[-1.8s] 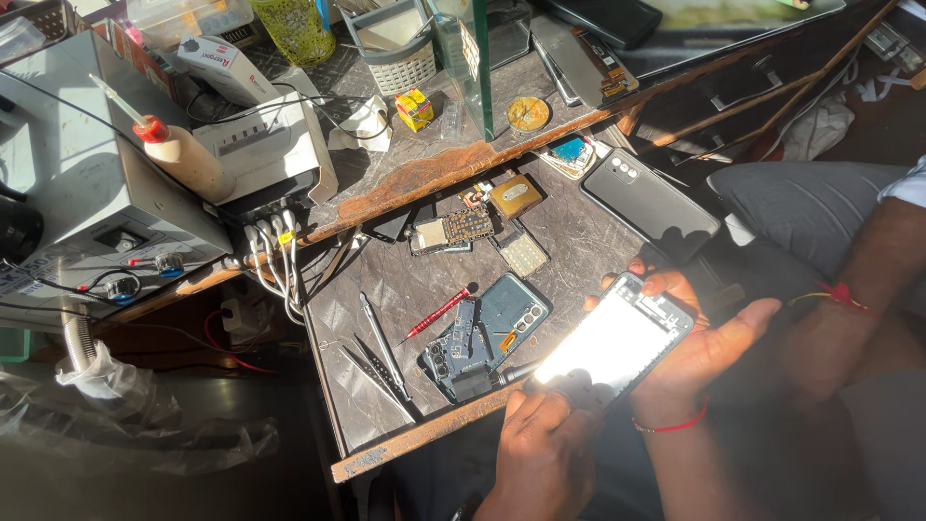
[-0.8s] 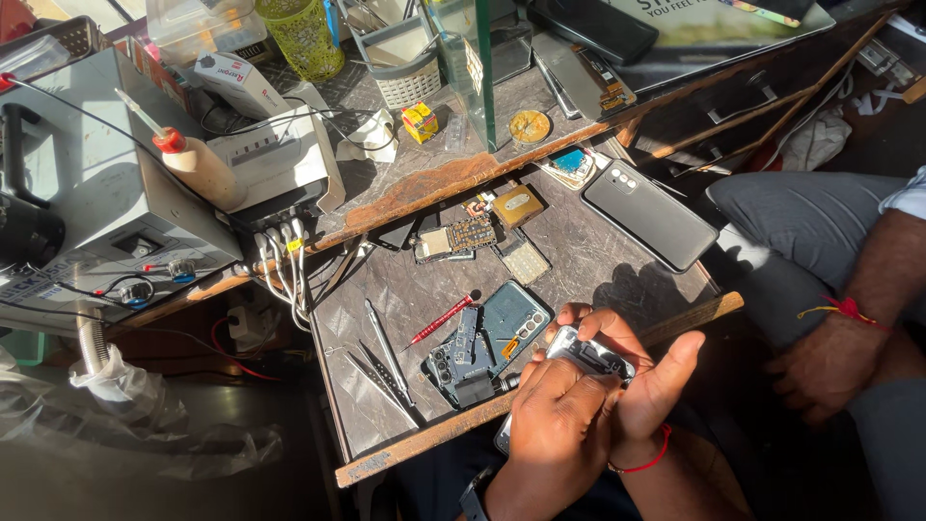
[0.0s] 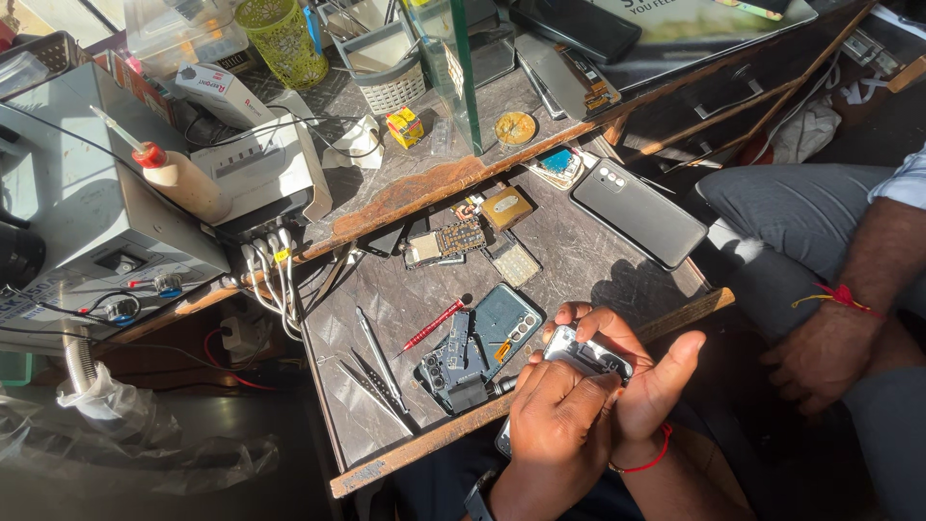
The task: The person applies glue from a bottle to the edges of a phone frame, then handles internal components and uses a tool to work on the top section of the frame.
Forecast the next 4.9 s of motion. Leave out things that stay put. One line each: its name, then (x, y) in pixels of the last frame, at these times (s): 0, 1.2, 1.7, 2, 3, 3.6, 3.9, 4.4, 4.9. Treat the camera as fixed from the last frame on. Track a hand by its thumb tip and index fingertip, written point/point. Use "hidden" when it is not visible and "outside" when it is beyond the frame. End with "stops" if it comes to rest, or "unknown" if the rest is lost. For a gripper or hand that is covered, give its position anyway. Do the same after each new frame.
phone frame with silver inner plate: (564, 379) (582, 373) (579, 376) (575, 393) (495, 353) (557, 466) (625, 447) (530, 396) (491, 360)
left hand: (615, 393)/(616, 377) (597, 409)/(612, 395) (566, 454)/(581, 442) (537, 471)/(549, 463) (480, 391)/(478, 393) (434, 451)/(452, 457) (398, 428)/(413, 429) (451, 439)/(469, 434) (441, 393)/(455, 396)
right hand: (708, 336)/(585, 348) (719, 330)/(593, 338) (711, 309)/(595, 326) (673, 287)/(580, 318) (539, 423)/(521, 398) (568, 400)/(536, 394) (690, 377)/(613, 384) (524, 450)/(569, 333) (609, 361)/(506, 353)

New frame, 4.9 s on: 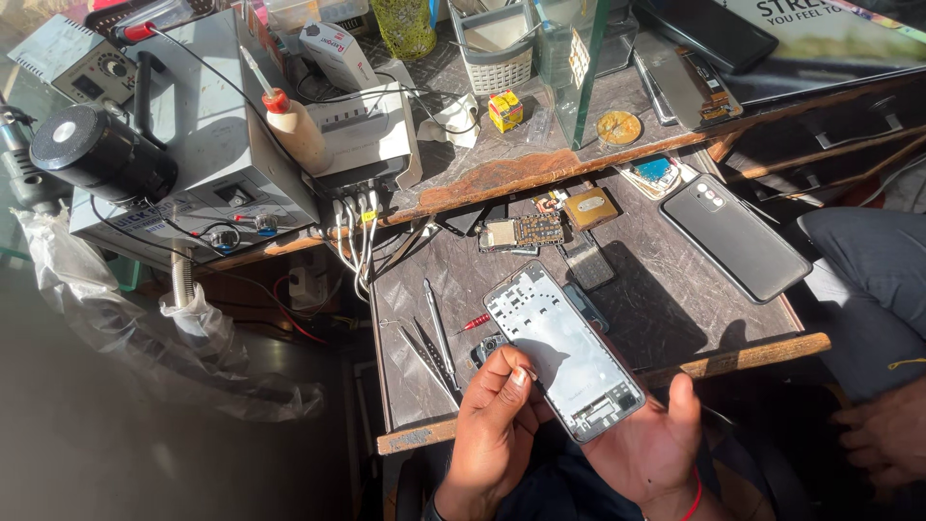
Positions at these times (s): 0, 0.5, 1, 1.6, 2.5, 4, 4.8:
phone frame with silver inner plate: (564, 352) (619, 416) (621, 424) (617, 452) (618, 465) (612, 461) (615, 474)
left hand: (517, 372)/(529, 378) (592, 418)/(590, 423) (559, 388)/(554, 391) (624, 417)/(625, 411) (675, 453)/(627, 431) (610, 416)/(603, 412) (585, 432)/(598, 399)
right hand: (693, 378)/(579, 348) (693, 342)/(567, 332) (707, 383)/(596, 345) (913, 488)/(897, 472) (905, 490)/(874, 482) (851, 413)/(885, 449) (847, 409)/(880, 448)

